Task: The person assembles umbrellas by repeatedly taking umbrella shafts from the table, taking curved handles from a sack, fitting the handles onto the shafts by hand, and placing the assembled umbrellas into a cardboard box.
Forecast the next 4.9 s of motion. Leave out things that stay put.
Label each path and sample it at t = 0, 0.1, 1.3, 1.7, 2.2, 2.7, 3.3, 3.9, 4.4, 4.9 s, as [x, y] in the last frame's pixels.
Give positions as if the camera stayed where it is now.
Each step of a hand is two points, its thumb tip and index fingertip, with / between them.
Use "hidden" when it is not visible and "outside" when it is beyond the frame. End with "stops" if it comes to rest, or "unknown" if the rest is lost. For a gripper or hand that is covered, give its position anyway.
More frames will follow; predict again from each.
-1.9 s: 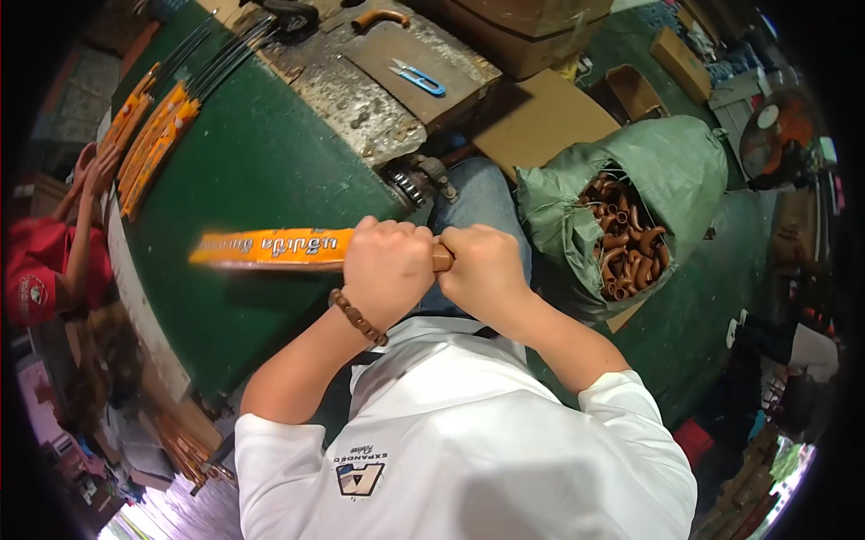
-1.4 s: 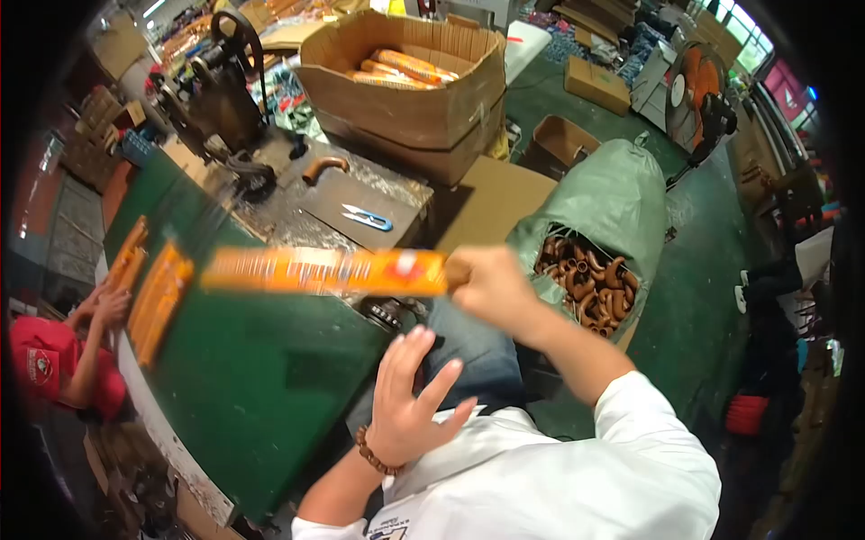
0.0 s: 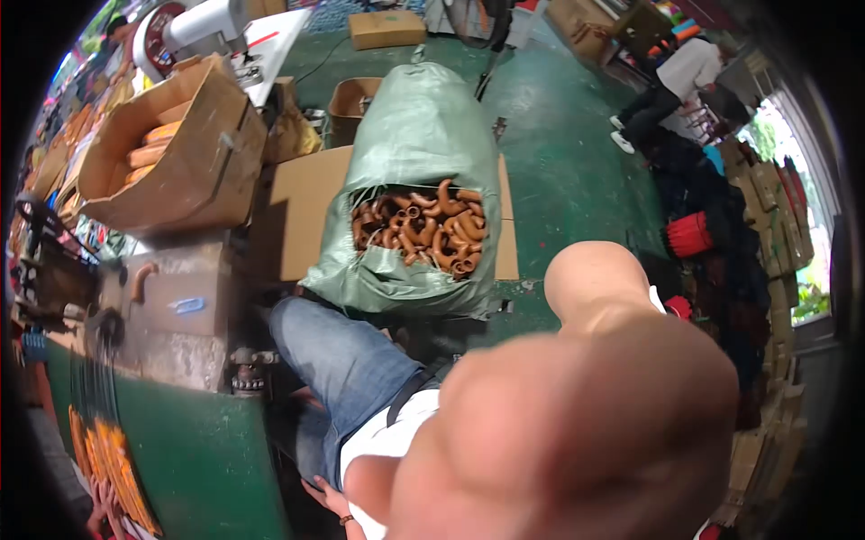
right hand: [297, 455]/[375, 456] [313, 453]/[377, 444] [425, 261]/[427, 255] [424, 258]/[426, 246] [421, 214]/[442, 194] [395, 260]/[406, 240] [415, 209]/[444, 206] [369, 250]/[384, 236] [392, 253]/[401, 244] [424, 242]/[422, 238]

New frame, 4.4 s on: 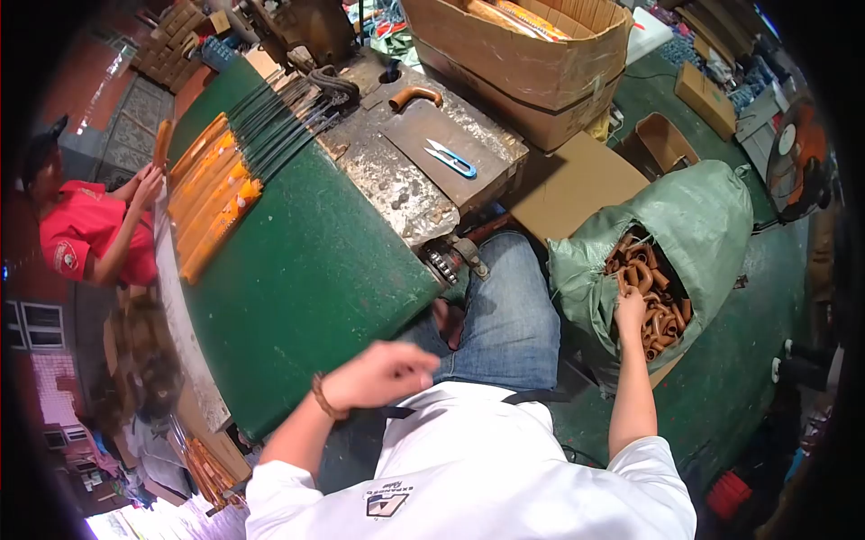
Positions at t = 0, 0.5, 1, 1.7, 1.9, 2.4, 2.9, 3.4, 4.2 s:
orange-sleeved umbrella shaft: [241, 201] [244, 199] [278, 263] [301, 358] [301, 362] [289, 379] [284, 381] [351, 340] [385, 342]
brown curved handle: hidden hidden [634, 275] [542, 324] [540, 330] [551, 343] [550, 345] [548, 325] [476, 342]
left hand: [419, 375]/[424, 357] [300, 151]/[291, 148] [355, 232]/[349, 229] [402, 344]/[401, 329] [407, 354]/[407, 338] [430, 372]/[437, 357] [432, 373]/[442, 358] [467, 349]/[477, 312] [469, 345]/[461, 348]
right hand: [617, 292]/[625, 292] [641, 309]/[641, 305] [626, 279]/[626, 275] [517, 334]/[534, 330] [513, 335]/[531, 332] [523, 348]/[539, 346] [534, 350]/[542, 345] [558, 321]/[565, 328] [489, 342]/[496, 342]

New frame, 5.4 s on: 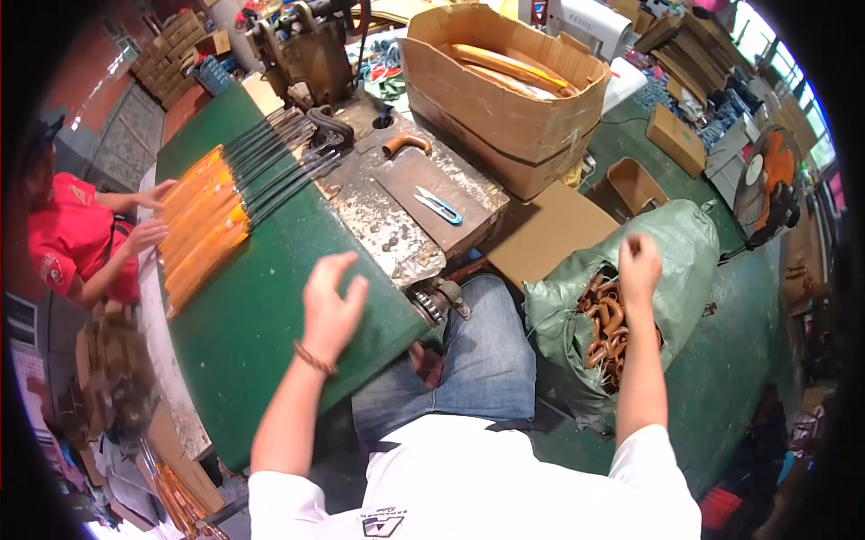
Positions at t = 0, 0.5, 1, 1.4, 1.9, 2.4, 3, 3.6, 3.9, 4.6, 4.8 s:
orange-sleeved umbrella shaft: [232, 240] [247, 219] [325, 249] [307, 329] [318, 342] [321, 361] [313, 380] [290, 383] [328, 352] [344, 351] [354, 353]
brown curved handle: hidden hidden [612, 322] [615, 332] [599, 317] [547, 336] [548, 357] [542, 368] [524, 360] [483, 370] [473, 370]
left hand: [358, 285]/[353, 257] [283, 197]/[280, 191] [335, 246]/[333, 246] [385, 304]/[383, 304] [402, 341]/[398, 334] [413, 359]/[411, 350] [441, 379]/[445, 368] [449, 384]/[447, 378] [456, 372]/[450, 365] [444, 357]/[428, 365] [447, 359]/[439, 362]
right hand: [626, 245]/[628, 244] [598, 331]/[611, 330] [602, 327]/[615, 316] [606, 332]/[617, 338] [591, 319]/[593, 316] [531, 347]/[540, 341] [527, 372]/[538, 363] [531, 370]/[536, 365] [521, 366]/[526, 363] [484, 374]/[490, 376] [475, 374]/[479, 375]

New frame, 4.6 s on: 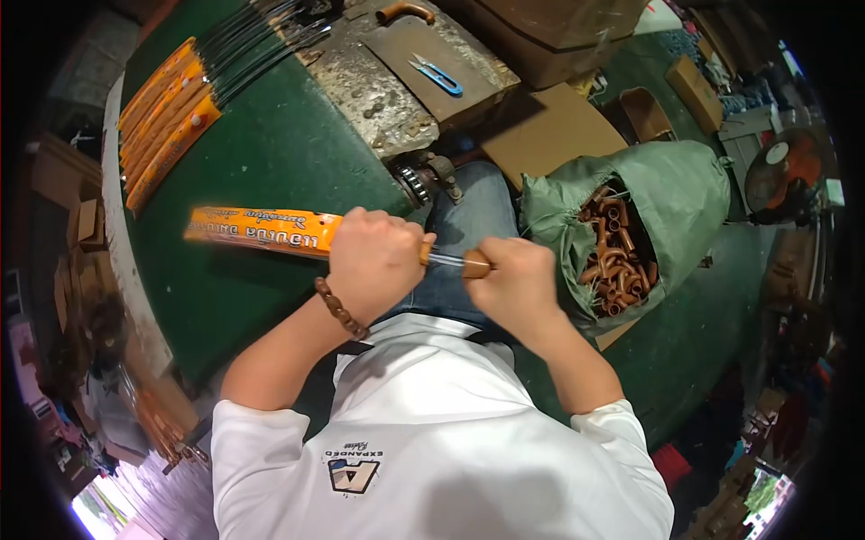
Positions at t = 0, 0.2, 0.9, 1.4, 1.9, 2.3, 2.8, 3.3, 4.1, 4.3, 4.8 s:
orange-sleeved umbrella shaft: [308, 234] [321, 236] [343, 159] outside outside hidden hidden hidden hidden hidden hidden
brown curved handle: [476, 263] [463, 262] [500, 197] hidden hidden hidden hidden hidden hidden hidden hidden
orange-sleeved umbrella shaft: [200, 119] [200, 119] [200, 119] [200, 119] [205, 121] [214, 155] [259, 209] [261, 264] [242, 268] [295, 246] [244, 236]
brown curved handle: hidden hidden hidden hidden hidden [604, 258] [636, 225] [577, 266] [556, 278] [531, 268] [547, 263]
left hand: [429, 243]/[408, 252] [432, 246]/[422, 249] [517, 335]/[561, 274] [425, 249]/[422, 187] [273, 80]/[262, 70] [298, 108]/[284, 111] [375, 206]/[372, 201] [435, 271]/[435, 264] [446, 284]/[434, 285] [440, 264]/[432, 258] [348, 231]/[333, 232]
right hand: [476, 269]/[484, 272] [464, 269]/[470, 270] [496, 230]/[492, 217] [605, 23]/outside [590, 257]/[595, 242] [593, 259]/[601, 247] [625, 224]/[624, 215] [549, 257]/[569, 263] [542, 272]/[556, 275] [524, 276]/[530, 272] [539, 267]/[544, 263]

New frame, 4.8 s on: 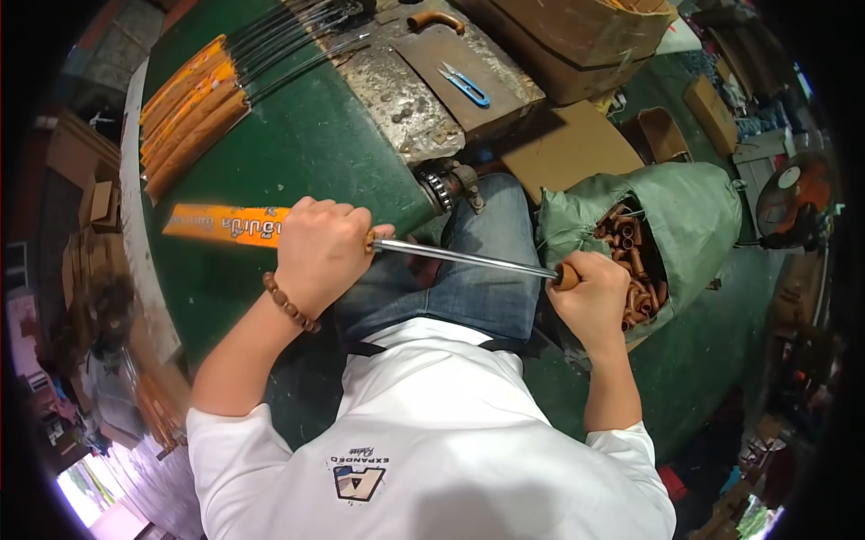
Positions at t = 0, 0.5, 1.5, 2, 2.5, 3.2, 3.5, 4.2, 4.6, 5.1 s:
orange-sleeved umbrella shaft: [270, 227] [348, 215] hidden hidden hidden hidden hidden hidden hidden hidden
orange-sleeved umbrella shaft: [232, 111] [232, 111] [239, 110] [253, 162] [271, 218] [327, 242] [325, 250] [318, 254] [308, 215] [330, 249]
brown curved handle: hidden hidden hidden hidden [621, 270] [601, 272] [596, 285] [566, 288] [570, 262] [466, 275]
left hand: [373, 231]/[358, 230] [465, 279]/[485, 242] [303, 77]/[297, 65] [342, 136]/[335, 136] [378, 217]/[369, 213] [446, 274]/[439, 263] [461, 278]/[456, 270] [466, 281]/[450, 279] [438, 229]/[432, 213] [444, 257]/[429, 264]
right hand: [556, 279]/[561, 275] [489, 258]/[492, 253] [608, 269]/[617, 261] [603, 281]/[612, 275] [628, 267]/[627, 261] [574, 257]/[593, 270] [564, 267]/[584, 279] [558, 273]/[566, 282] [566, 261]/[571, 264] [477, 277]/[475, 277]

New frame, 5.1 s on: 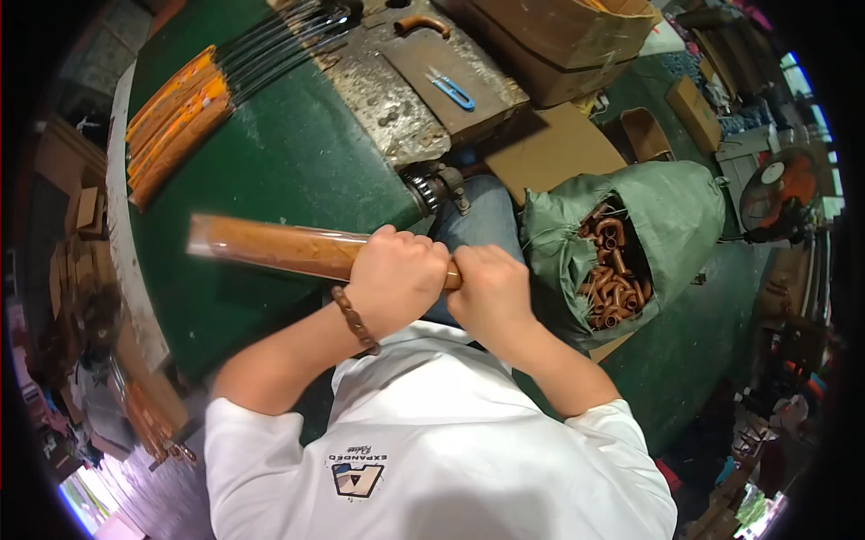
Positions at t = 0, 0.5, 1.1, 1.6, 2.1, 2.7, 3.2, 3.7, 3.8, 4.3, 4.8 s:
orange-sleeved umbrella shaft: [322, 252] outside hidden hidden hidden hidden hidden hidden hidden hidden hidden
brown curved handle: [454, 275] [657, 58] hidden hidden hidden hidden hidden hidden hidden hidden hidden
orange-sleeved umbrella shaft: [216, 115] [216, 115] [216, 115] [223, 135] [267, 203] [262, 242] [268, 267] [271, 275] [270, 279] [245, 282] [292, 246]
brown curved handle: hidden hidden hidden hidden hidden [606, 260] [608, 220] [553, 253] [553, 261] [556, 274] [521, 256]
left hand: [432, 259]/[417, 266] [490, 321]/[519, 249] [301, 100]/[293, 76] [295, 100]/[283, 107] [365, 197]/[354, 196] [371, 240]/[365, 230] [384, 262]/[379, 246] [397, 273]/[398, 258] [407, 276]/[409, 267] [416, 284]/[414, 275] [437, 258]/[423, 252]
right hand: [465, 278]/[463, 278] [659, 74]/[657, 64] [594, 249]/[603, 246] [585, 254]/[583, 253] [595, 252]/[591, 257] [619, 253]/[616, 251] [595, 230]/[599, 204] [524, 262]/[539, 254] [522, 268]/[542, 266] [523, 272]/[546, 276] [516, 259]/[521, 254]

